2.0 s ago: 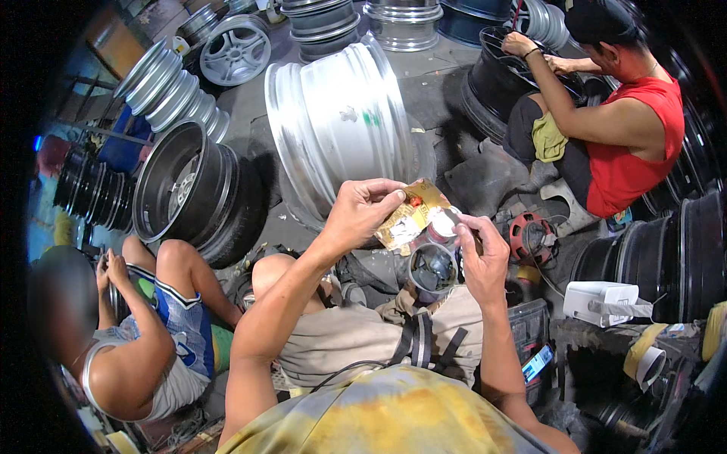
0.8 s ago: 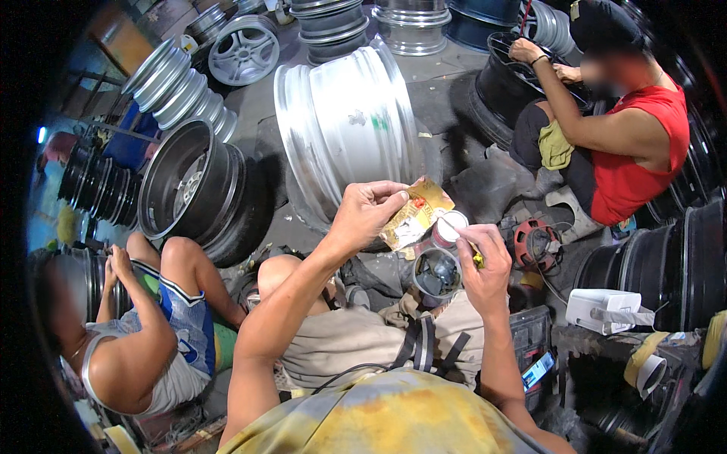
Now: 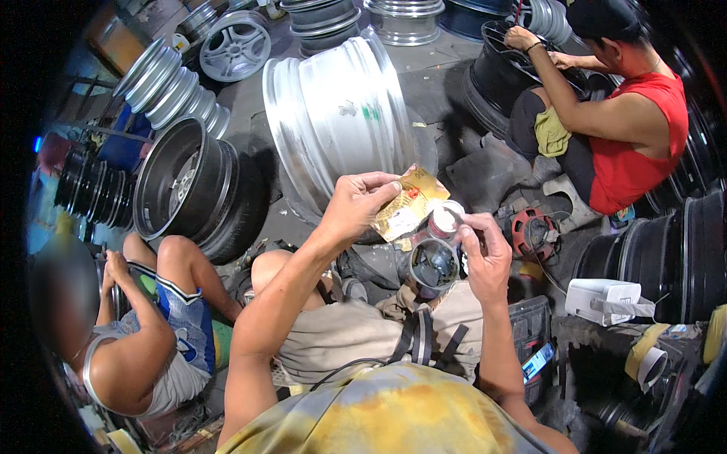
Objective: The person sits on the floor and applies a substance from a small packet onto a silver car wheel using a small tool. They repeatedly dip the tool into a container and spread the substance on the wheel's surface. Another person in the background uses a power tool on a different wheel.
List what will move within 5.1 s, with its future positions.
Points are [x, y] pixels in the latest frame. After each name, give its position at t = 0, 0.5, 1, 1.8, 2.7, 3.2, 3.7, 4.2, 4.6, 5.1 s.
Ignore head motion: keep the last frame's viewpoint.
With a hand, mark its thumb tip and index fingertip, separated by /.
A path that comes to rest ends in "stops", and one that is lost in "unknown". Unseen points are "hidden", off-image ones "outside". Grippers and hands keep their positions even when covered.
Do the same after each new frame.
gold foil packet: [410, 203] [392, 195] [372, 200] [370, 299] [361, 263] [345, 266] [334, 215] [337, 208] [333, 177] [319, 182]
small metal scraper: [454, 216] [458, 244] [404, 268] hidden hidden hidden hidden hidden hidden hidden
beige rag: [398, 303] [398, 303] [398, 303] [385, 260] [383, 249] [374, 253] [372, 265] stops
left hand: [399, 186]/[405, 185] [378, 177]/[386, 174] [358, 183]/[361, 182] [371, 285]/[375, 284] [357, 250]/[359, 250] [341, 255]/[341, 253] [326, 203]/[327, 201] [326, 195]/[326, 201] [318, 168]/[318, 173] [302, 169]/[307, 171]
right hand: [462, 229]/[460, 216] [466, 257]/[467, 245] [408, 283]/[415, 272] [380, 265]/[378, 265] [385, 277]/[383, 276] [394, 265]/[398, 257] [413, 168]/[420, 165] [421, 143]/[428, 141] [419, 135]/[426, 145] [437, 153]/[435, 155]

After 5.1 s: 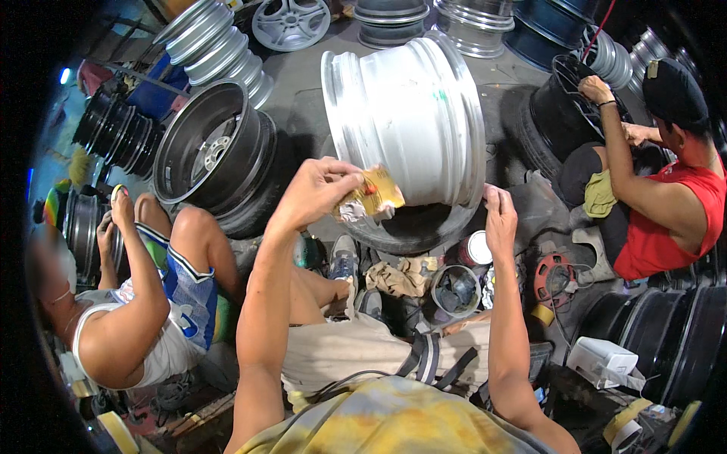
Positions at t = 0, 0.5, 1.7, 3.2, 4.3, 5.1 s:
gold foil packet: [370, 195] [320, 100] [330, 142] [332, 140] [321, 130] [314, 131]
left hand: [356, 178]/[359, 180] [302, 95]/[304, 90] [315, 133]/[323, 130] [318, 129]/[325, 127] [306, 120]/[314, 116] [299, 120]/[305, 116]
right hand: [493, 189]/[487, 187] [492, 203]/[493, 196] [409, 164]/[393, 151] [408, 155]/[379, 138] [424, 149]/[400, 130] [420, 149]/[398, 133]

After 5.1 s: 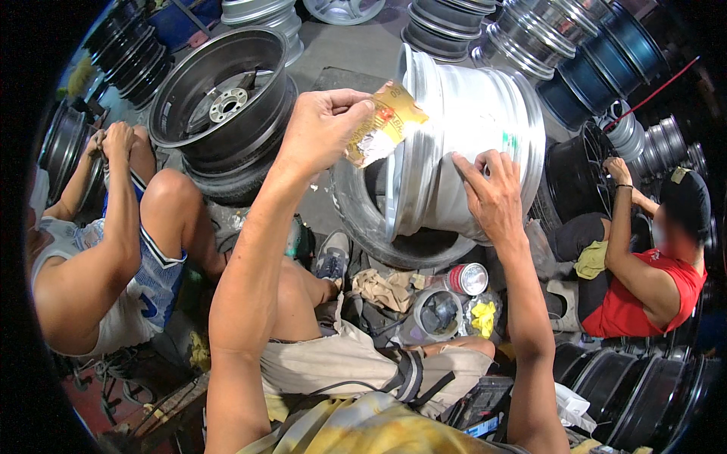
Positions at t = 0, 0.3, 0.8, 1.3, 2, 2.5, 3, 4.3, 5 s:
gold foil packet: [384, 124] [386, 130] [400, 148] [389, 134] [361, 112] [371, 116] [391, 137] [374, 119] [374, 120]
left hand: [374, 106]/[375, 103] [376, 112]/[380, 111] [395, 130]/[400, 129] [380, 116]/[382, 114] [349, 95]/[352, 93] [362, 99]/[365, 97] [385, 119]/[389, 118] [365, 102]/[368, 102] [367, 102]/[368, 101]
right hand: [471, 180]/[459, 157] [471, 186]/[461, 162] [446, 189]/[432, 165] [528, 143]/[517, 127] [446, 170]/[436, 149] [448, 177]/[437, 150] [460, 187]/[446, 158] [452, 152]/[440, 126] [446, 196]/[434, 164]

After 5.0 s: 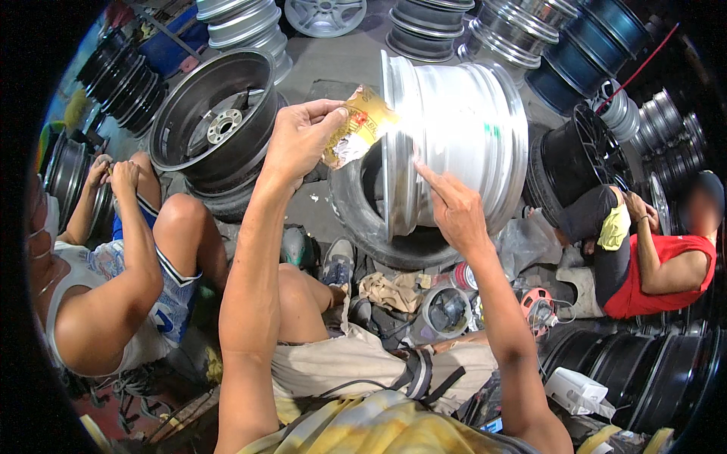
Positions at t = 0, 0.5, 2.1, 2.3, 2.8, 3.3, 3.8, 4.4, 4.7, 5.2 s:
gold foil packet: [358, 127] [359, 126] [360, 125] [359, 125] [360, 124] [359, 123] [370, 136] [377, 134] [356, 123] [359, 125]
left hand: [348, 111]/[350, 110] [348, 112]/[350, 110] [352, 111]/[354, 109] [349, 111]/[352, 110] [350, 111]/[351, 108] [349, 110]/[350, 108] [361, 123]/[364, 120] [365, 120]/[368, 117] [346, 108]/[349, 105] [350, 111]/[352, 107]
right hand: [437, 193]/[421, 163] [441, 151]/[422, 126] [440, 144]/[423, 125] [439, 160]/[419, 137] [442, 165]/[427, 143] [436, 176]/[419, 164] [450, 171]/[431, 150] [434, 167]/[418, 158] [441, 180]/[429, 163] [431, 187]/[420, 167]

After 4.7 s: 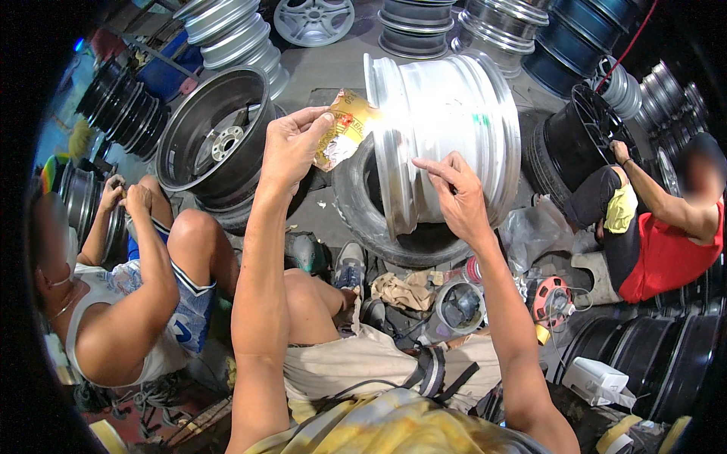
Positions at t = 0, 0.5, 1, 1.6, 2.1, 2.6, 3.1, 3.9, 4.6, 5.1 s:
gold foil packet: [344, 129] [347, 131] [350, 131] [345, 130] [392, 212] [409, 264] [357, 142] [306, 123] [274, 134] [295, 142]
beige rag: [403, 291] [403, 291] [403, 291] [403, 291] [399, 290] [388, 287] [389, 291] [417, 289] stops
left hand: [332, 116]/[336, 113] [336, 118]/[340, 114] [338, 119]/[342, 116] [332, 120]/[335, 115] [384, 193]/[386, 194] [409, 249]/[409, 245] [342, 126]/[347, 121] [285, 118]/[290, 113] [256, 132]/[268, 127] [272, 142]/[285, 130]
right hand: [435, 176]/[420, 160] [427, 184]/[412, 165] [427, 183]/[413, 164] [422, 133]/[407, 121] [413, 297]/[414, 284] [402, 305]/[406, 303] [401, 305]/[405, 285] [446, 366]/[449, 368] [409, 343]/[418, 340] [407, 338]/[416, 330]

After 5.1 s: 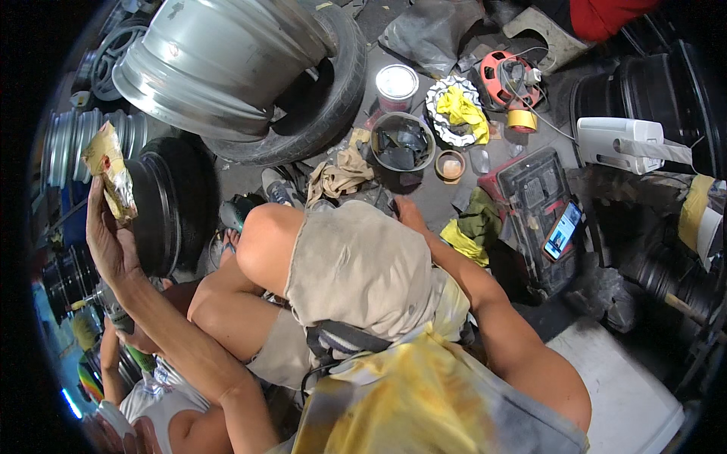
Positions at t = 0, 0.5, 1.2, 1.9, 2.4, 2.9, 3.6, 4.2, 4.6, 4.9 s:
gold foil packet: [110, 170] [128, 183] [128, 122] [140, 133] [151, 144] [200, 135] [208, 113] [244, 71] [256, 66] [255, 81]
small metal scraper: hidden hidden hidden hidden hidden hidden [366, 187] [284, 90] [275, 105] [330, 95]
left hand: [95, 191]/[100, 173] [115, 196]/[122, 182] [112, 151]/[115, 126] [270, 268]/[254, 227] [237, 201]/[221, 179] [175, 121]/[173, 124] [190, 99]/[201, 102] [219, 59]/[238, 58] [233, 55]/[250, 54] [233, 65]/[247, 67]
right hand: [391, 214]/[395, 200] [426, 219]/[432, 203] [417, 216]/[415, 213] [395, 209]/[397, 204] [403, 223]/[405, 217] [371, 200]/[373, 200] [366, 183]/[371, 181] [312, 101]/[301, 78] [303, 109]/[294, 94] [355, 102]/[350, 94]

